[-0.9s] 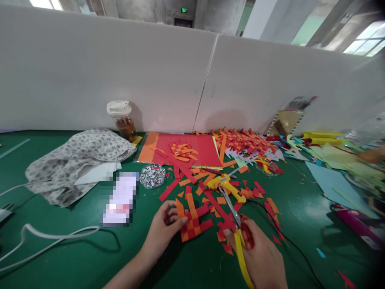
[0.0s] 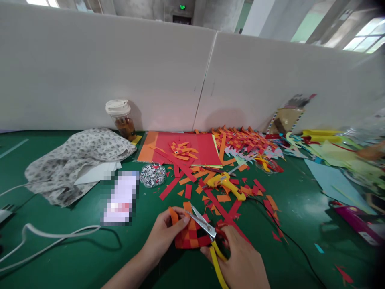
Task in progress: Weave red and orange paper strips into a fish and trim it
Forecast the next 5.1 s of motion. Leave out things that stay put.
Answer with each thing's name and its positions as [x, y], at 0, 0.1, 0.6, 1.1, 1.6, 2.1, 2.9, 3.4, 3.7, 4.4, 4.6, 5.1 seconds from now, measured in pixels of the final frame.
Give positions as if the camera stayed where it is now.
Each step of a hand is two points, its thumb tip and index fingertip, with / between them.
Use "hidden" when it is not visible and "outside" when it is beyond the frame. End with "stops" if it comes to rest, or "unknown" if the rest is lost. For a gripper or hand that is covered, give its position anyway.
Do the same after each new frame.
right hand: [211, 243]/[219, 238] [211, 244]/[218, 238] [211, 246]/[216, 238] [209, 246]/[217, 247] [210, 246]/[218, 245] [208, 248]/[217, 243] [203, 249]/[214, 236] [202, 249]/[213, 235] [202, 251]/[214, 241] [201, 249]/[214, 242] [202, 249]/[215, 242] [203, 249]/[216, 245]

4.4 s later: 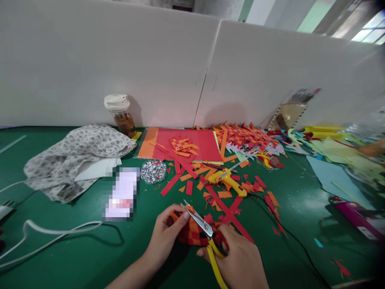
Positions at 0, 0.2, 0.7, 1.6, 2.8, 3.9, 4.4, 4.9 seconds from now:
yellow and red handled scissors: [210, 234] [210, 235] [211, 236] [232, 220] [209, 232] [210, 234] [209, 234] [232, 220]
left hand: [188, 212]/[187, 217] [188, 213]/[187, 214] [187, 213]/[186, 215] [190, 213]/[186, 205] [192, 217]/[186, 217] [191, 219]/[187, 217] [191, 218]/[188, 217] [185, 208]/[182, 204]
right hand: [203, 244]/[215, 237] [204, 244]/[216, 238] [205, 244]/[217, 240] [228, 229]/[235, 224] [209, 242]/[217, 232] [208, 242]/[220, 243] [205, 242]/[220, 244] [226, 228]/[235, 226]

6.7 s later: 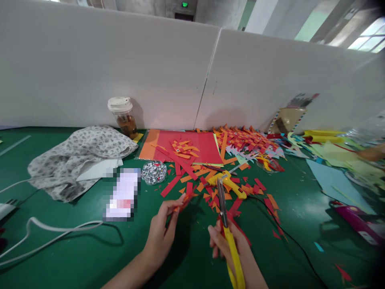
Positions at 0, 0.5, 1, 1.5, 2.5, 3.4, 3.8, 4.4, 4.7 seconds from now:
yellow and red handled scissors: [225, 223] [219, 221] [222, 224] [233, 206] [225, 218] [215, 238] [214, 239] [214, 241] [215, 242]
red and orange woven paper fish: [184, 202] [199, 220] [189, 217] [186, 214] [195, 241] [197, 241] [197, 243] stops
left hand: [177, 211]/[182, 207] [189, 231]/[200, 222] [181, 204]/[189, 201] [190, 228]/[188, 209] [195, 221]/[190, 221] [194, 223]/[188, 219] [194, 224]/[189, 221] [194, 223]/[190, 224] [194, 224]/[190, 224]
right hand: [206, 227]/[214, 230] [193, 231]/[203, 229] [201, 237]/[212, 230] [210, 213]/[221, 212] [209, 221]/[218, 221] [213, 249]/[221, 238] [212, 249]/[220, 239] [212, 252]/[219, 245] [213, 252]/[219, 245]

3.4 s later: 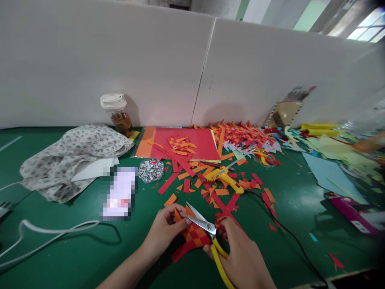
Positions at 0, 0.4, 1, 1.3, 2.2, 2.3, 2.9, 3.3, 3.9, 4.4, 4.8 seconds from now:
yellow and red handled scissors: [213, 233] [212, 234] [212, 236] [212, 237] [212, 238] [211, 238] [210, 238] [216, 231] [235, 220] [220, 204] [213, 221]
red and orange woven paper fish: [194, 237] [194, 238] [193, 241] [194, 241] [193, 240] [193, 240] [192, 242] [193, 247] [190, 257] [190, 263] [194, 244]
left hand: [192, 219]/[186, 215] [192, 221]/[186, 217] [191, 220]/[188, 221] [191, 220]/[188, 221] [191, 217]/[187, 222] [191, 217]/[187, 221] [193, 221]/[188, 228] [193, 218]/[188, 223] [198, 224]/[193, 229] [201, 231]/[197, 237] [190, 213]/[193, 211]
right hand: [211, 243]/[218, 233] [210, 244]/[218, 233] [210, 247]/[217, 240] [211, 247]/[217, 239] [209, 250]/[214, 239] [208, 250]/[214, 242] [208, 249]/[215, 244] [211, 240]/[219, 237] [213, 225]/[217, 220] [205, 209]/[212, 205] [199, 228]/[208, 223]

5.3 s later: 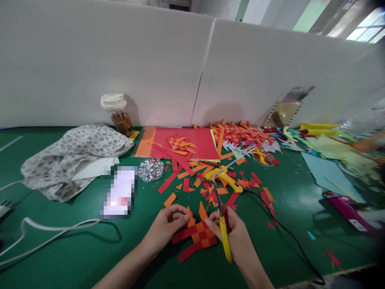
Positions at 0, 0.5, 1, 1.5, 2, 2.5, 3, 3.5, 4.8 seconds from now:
yellow and red handled scissors: [221, 215] [226, 215] [217, 212] [231, 216] [224, 204] [210, 227] [204, 227] [204, 228] [212, 224]
red and orange woven paper fish: [201, 234] [198, 223] [193, 200] [199, 236] [196, 228] [190, 220] [192, 230] [193, 232] [186, 225]
left hand: [192, 216]/[189, 217] [185, 206]/[181, 208] [186, 209]/[170, 207] [184, 210]/[179, 203] [192, 219]/[185, 216] [183, 204]/[183, 204] [189, 212]/[187, 214] [189, 212]/[188, 213] [188, 209]/[183, 203]
right hand: [206, 221]/[213, 218] [209, 224]/[215, 218] [202, 217]/[210, 212] [218, 235]/[221, 224] [211, 211]/[217, 209] [205, 238]/[215, 230] [200, 237]/[208, 227] [199, 239]/[206, 230] [208, 233]/[218, 227]

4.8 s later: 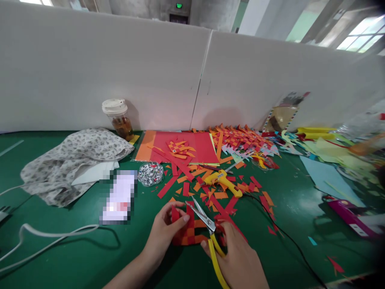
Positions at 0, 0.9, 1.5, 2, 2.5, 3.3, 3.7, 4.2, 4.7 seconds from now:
yellow and red handled scissors: [212, 230] [206, 234] [209, 236] [216, 233] [208, 235] [208, 235] [209, 236] [221, 215] [218, 202]
red and orange woven paper fish: [185, 230] [188, 238] [188, 240] [188, 242] [188, 243] [187, 240] [187, 242] [188, 247] [188, 231]
left hand: [188, 215]/[182, 208] [188, 218]/[184, 218] [190, 220]/[187, 221] [191, 220]/[188, 222] [190, 220]/[186, 222] [189, 219]/[188, 221] [192, 222]/[189, 224] [195, 224]/[194, 229] [199, 235]/[193, 220]
right hand: [207, 239]/[218, 232] [203, 244]/[212, 234] [206, 250]/[212, 239] [212, 245]/[219, 235] [209, 248]/[213, 236] [207, 245]/[215, 241] [208, 247]/[215, 243] [214, 221]/[225, 226] [201, 213]/[210, 207]

